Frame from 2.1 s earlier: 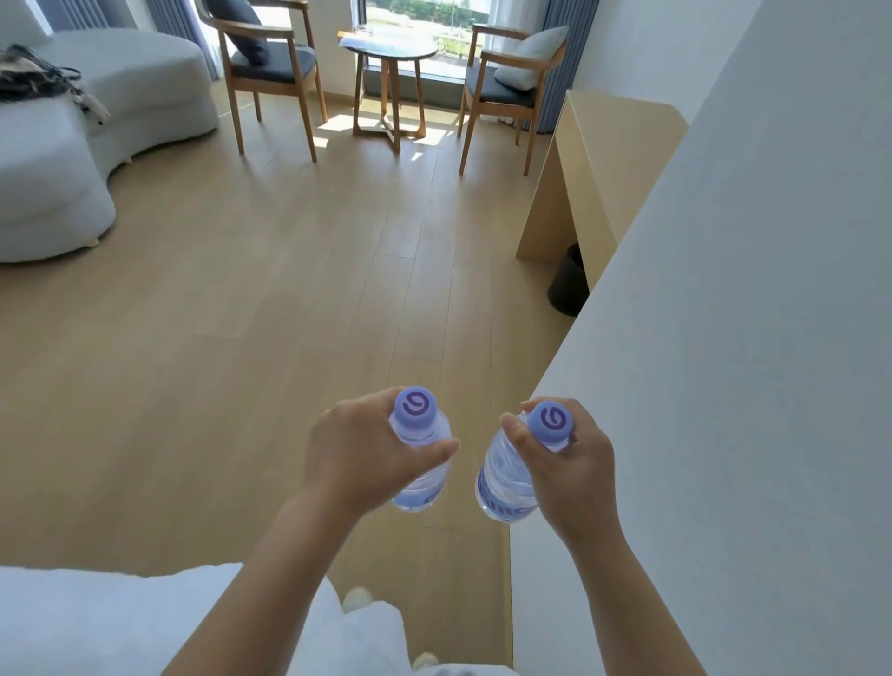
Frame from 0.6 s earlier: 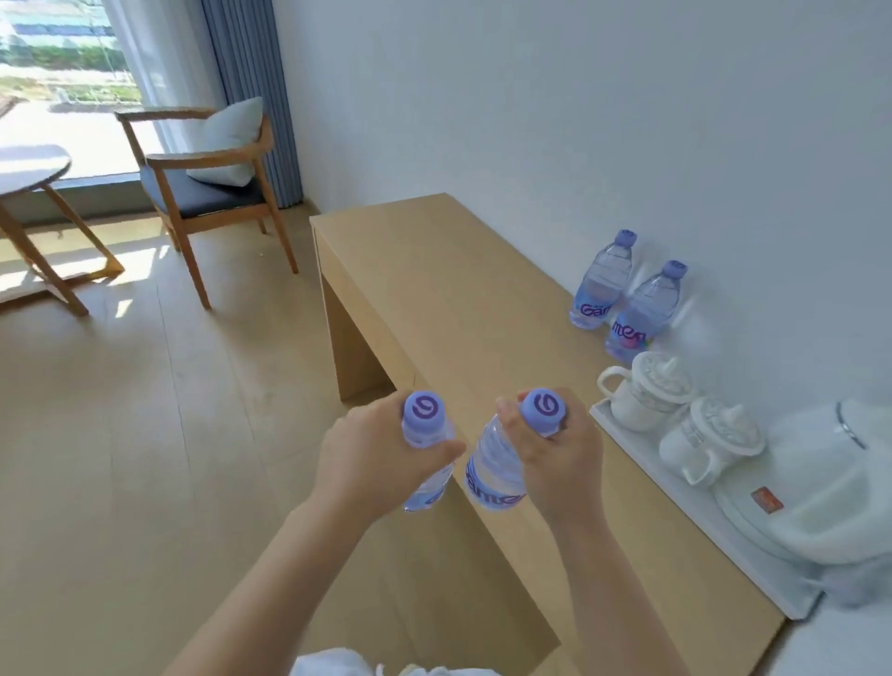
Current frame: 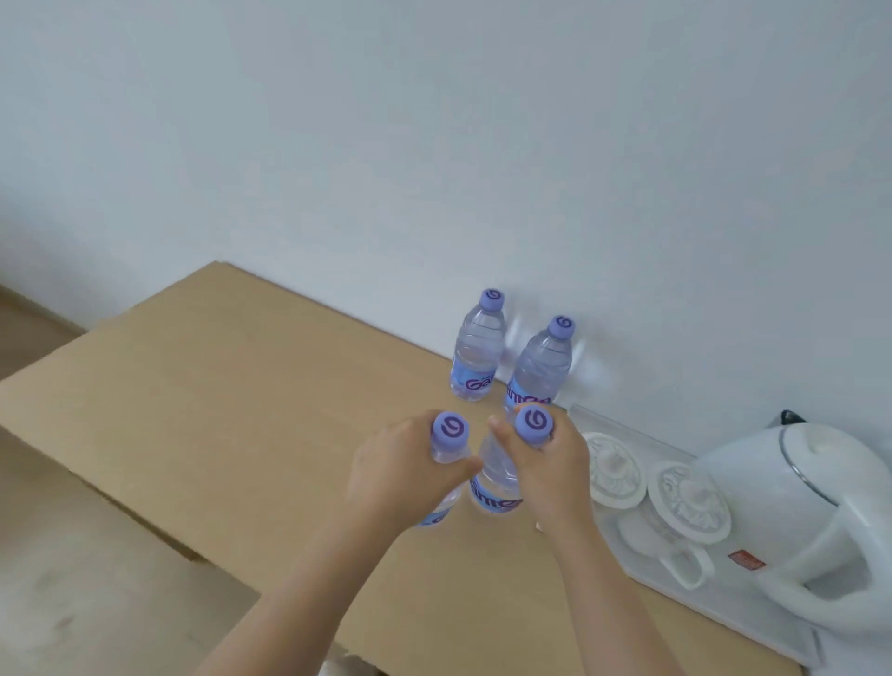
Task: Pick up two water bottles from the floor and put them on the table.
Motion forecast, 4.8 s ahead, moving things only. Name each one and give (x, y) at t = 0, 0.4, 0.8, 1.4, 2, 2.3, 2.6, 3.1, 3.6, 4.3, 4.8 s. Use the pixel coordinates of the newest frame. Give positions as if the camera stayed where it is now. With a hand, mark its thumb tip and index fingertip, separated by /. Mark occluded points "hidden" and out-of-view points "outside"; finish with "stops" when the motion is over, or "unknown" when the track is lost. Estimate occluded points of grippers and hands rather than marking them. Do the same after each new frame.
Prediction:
clear water bottle with purple cap: (443, 470) (442, 367) (446, 373) (468, 480) hidden hidden hidden hidden hidden hidden hidden
clear water bottle with purple cap: (505, 463) (508, 415) (515, 415) (515, 415) hidden hidden hidden hidden hidden hidden hidden
left hand: (480, 457)/(449, 453) (479, 376)/(463, 373) (461, 421)/(430, 391) outside unknown
right hand: (491, 416)/(513, 419) (501, 366)/(516, 373) (499, 435)/(540, 391) outside unknown

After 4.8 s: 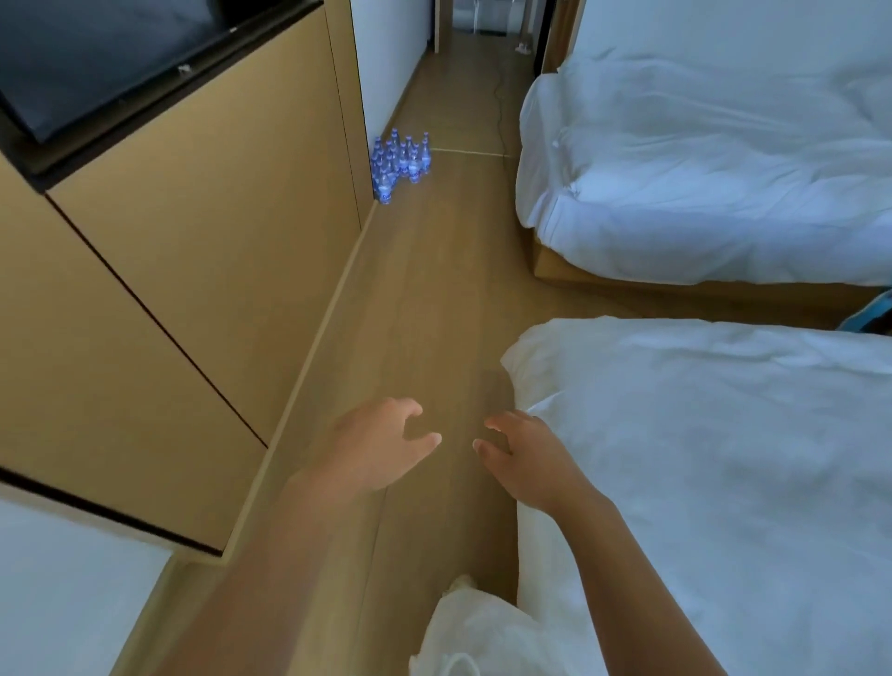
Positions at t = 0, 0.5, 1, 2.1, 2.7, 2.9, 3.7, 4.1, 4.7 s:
left hand: (441, 428)/(421, 399) (444, 256)/(427, 251) (416, 141)/(405, 141) (428, 65)/(419, 71) (404, 56)/(398, 60) (401, 57)/(394, 53) (401, 137)/(387, 146) (393, 176)/(379, 182) (389, 176)/(381, 182)
right hand: (476, 435)/(485, 417) (476, 271)/(477, 265) (438, 158)/(442, 159) (446, 71)/(447, 76) (424, 55)/(425, 61) (421, 54)/(422, 60) (406, 115)/(405, 121) (391, 164)/(390, 165) (383, 169)/(381, 169)

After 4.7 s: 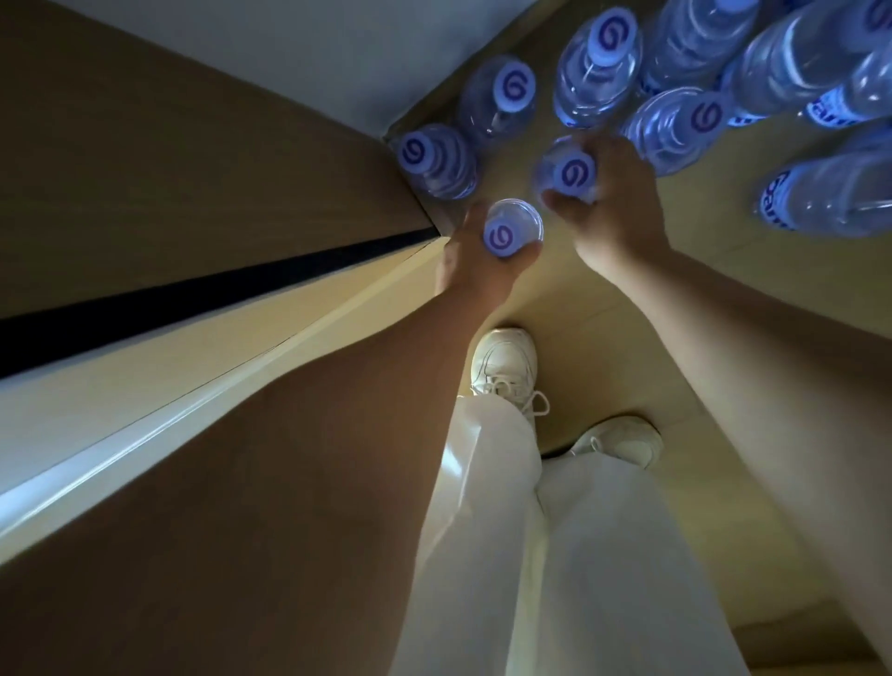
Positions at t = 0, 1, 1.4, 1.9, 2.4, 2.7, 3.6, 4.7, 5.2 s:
clear water bottle with purple cap: (510, 230) hidden hidden hidden hidden hidden outside outside outside
clear water bottle with purple cap: (569, 171) hidden hidden hidden hidden hidden outside outside outside

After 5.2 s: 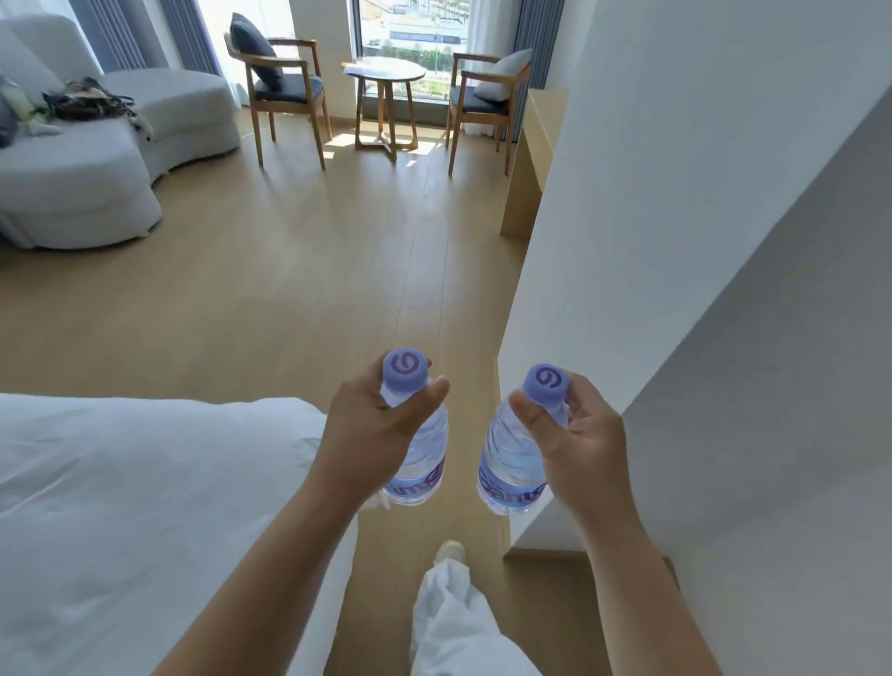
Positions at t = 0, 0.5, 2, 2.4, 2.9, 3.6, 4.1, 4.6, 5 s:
clear water bottle with purple cap: (413, 432) (432, 285) (530, 156) (573, 162) (606, 173) (610, 174) (610, 174) hidden hidden
clear water bottle with purple cap: (520, 445) (500, 250) (553, 126) (592, 127) (620, 131) (622, 138) (622, 138) hidden hidden
left hand: (443, 377)/(435, 373) (457, 184)/(451, 186) (540, 70)/(537, 67) (583, 79)/(578, 75) (621, 92)/(616, 88) (594, 113)/(594, 98) (522, 141)/(535, 142) (466, 172)/(468, 176) (473, 247)/(476, 263)
right hand: (511, 395)/(523, 381) (492, 194)/(499, 186) (555, 81)/(558, 84) (598, 83)/(600, 87) (626, 91)/(632, 91) (603, 106)/(621, 112) (524, 129)/(533, 138) (427, 190)/(431, 203) (415, 257)/(418, 275)

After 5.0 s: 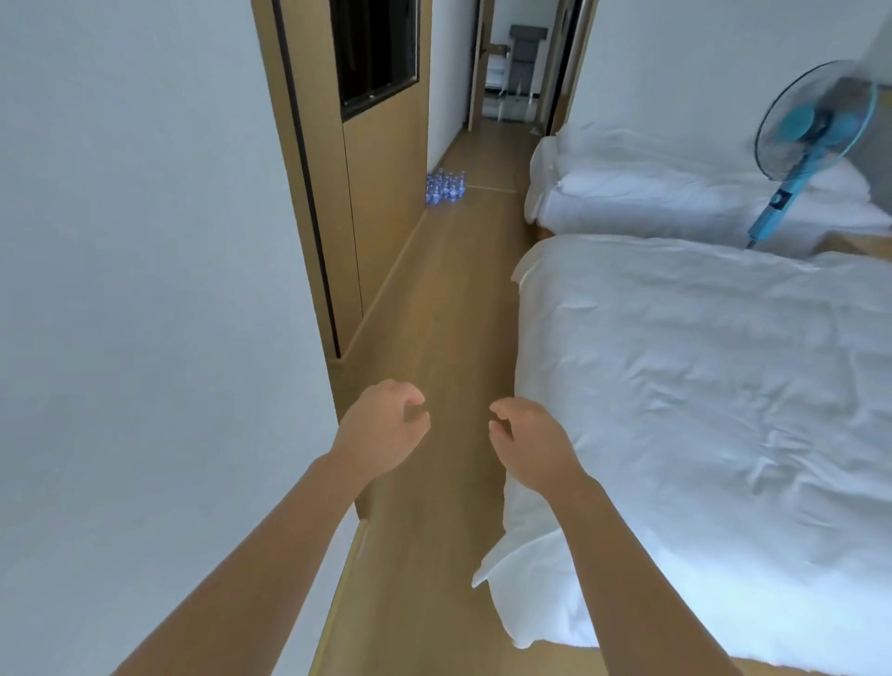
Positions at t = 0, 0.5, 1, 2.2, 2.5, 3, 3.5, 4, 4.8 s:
left hand: (421, 406)/(421, 394) (452, 285)/(449, 282) (458, 220)/(453, 222) (469, 137)/(465, 139) (472, 132)/(469, 134) (471, 117)/(469, 119) (475, 117)/(472, 119) (473, 117)/(472, 118) (454, 128)/(452, 126)
right hand: (493, 416)/(489, 401) (497, 303)/(495, 301) (493, 233)/(494, 239) (486, 148)/(486, 150) (489, 143)/(488, 146) (486, 126)/(486, 129) (490, 122)/(490, 125) (488, 117)/(488, 120) (469, 126)/(469, 128)

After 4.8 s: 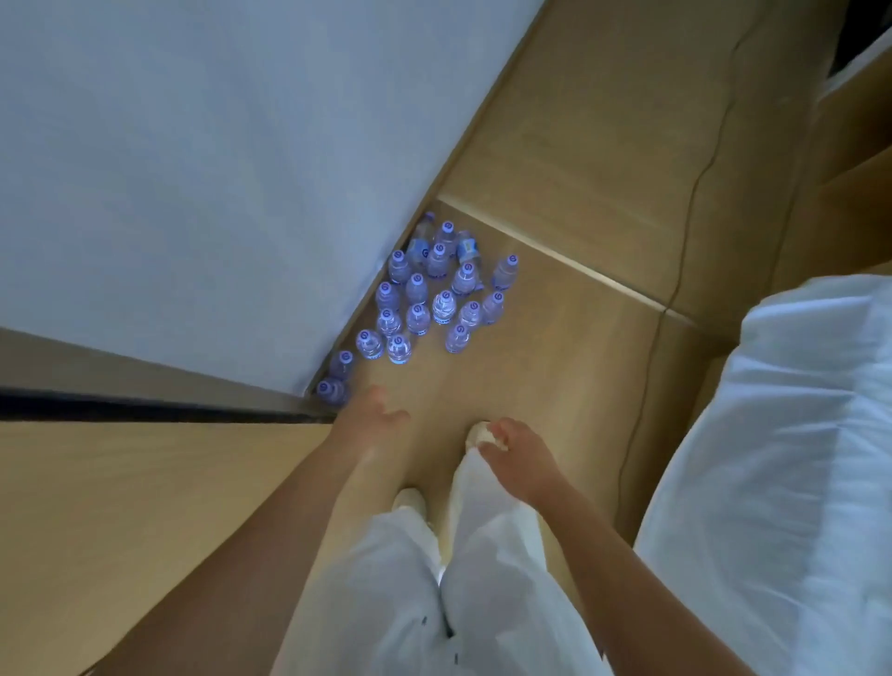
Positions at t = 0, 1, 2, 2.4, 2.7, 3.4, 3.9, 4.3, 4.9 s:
clear water bottle with purple cap: (399, 348) (399, 348) (416, 348) (406, 393) outside hidden hidden hidden hidden
clear water bottle with purple cap: (457, 337) (457, 337) (451, 329) (450, 353) (389, 602) hidden hidden hidden hidden
left hand: (403, 415)/(389, 414) (420, 350)/(386, 347) (434, 344)/(409, 339) (440, 390)/(400, 366) outside unknown
right hand: (483, 444)/(486, 443) (454, 346)/(465, 329) (443, 332)/(446, 318) (435, 364)/(435, 342) outside/(338, 671) unknown

